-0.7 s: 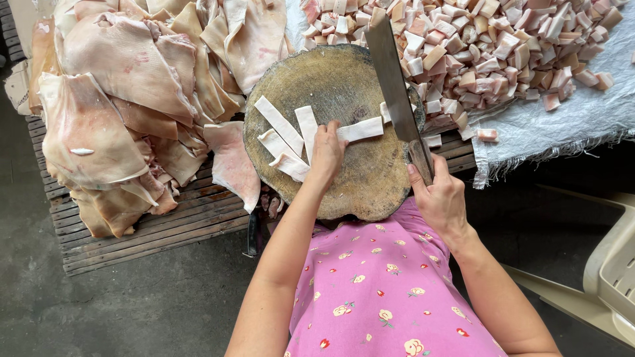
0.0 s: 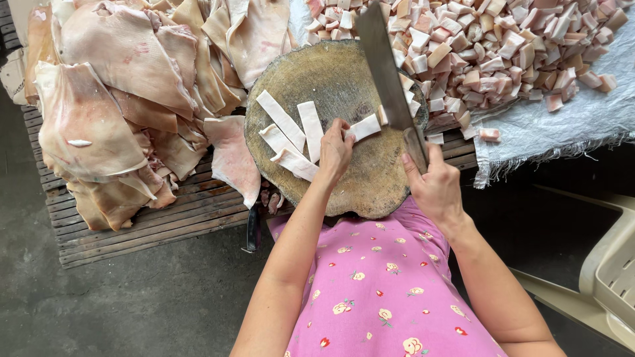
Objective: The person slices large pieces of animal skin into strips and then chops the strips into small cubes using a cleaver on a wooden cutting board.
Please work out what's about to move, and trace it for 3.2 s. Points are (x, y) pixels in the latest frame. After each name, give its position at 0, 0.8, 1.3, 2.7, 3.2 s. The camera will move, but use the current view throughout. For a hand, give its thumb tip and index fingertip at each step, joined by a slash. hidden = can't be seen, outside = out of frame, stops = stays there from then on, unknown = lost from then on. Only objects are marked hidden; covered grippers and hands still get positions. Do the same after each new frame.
metal cleaver: (390, 81) (363, 103) (366, 110) (355, 99) (378, 65)
white strip of animal skin: (311, 129) (311, 129) (311, 129) (334, 124) (339, 121)
left hand: (351, 135)/(346, 131) (349, 134)/(345, 128) (299, 111)/(291, 95) (318, 132)/(314, 127) (325, 126)/(321, 121)
right hand: (405, 158)/(417, 151) (380, 167)/(394, 163) (391, 179)/(402, 173) (375, 163)/(389, 161) (385, 150)/(401, 147)

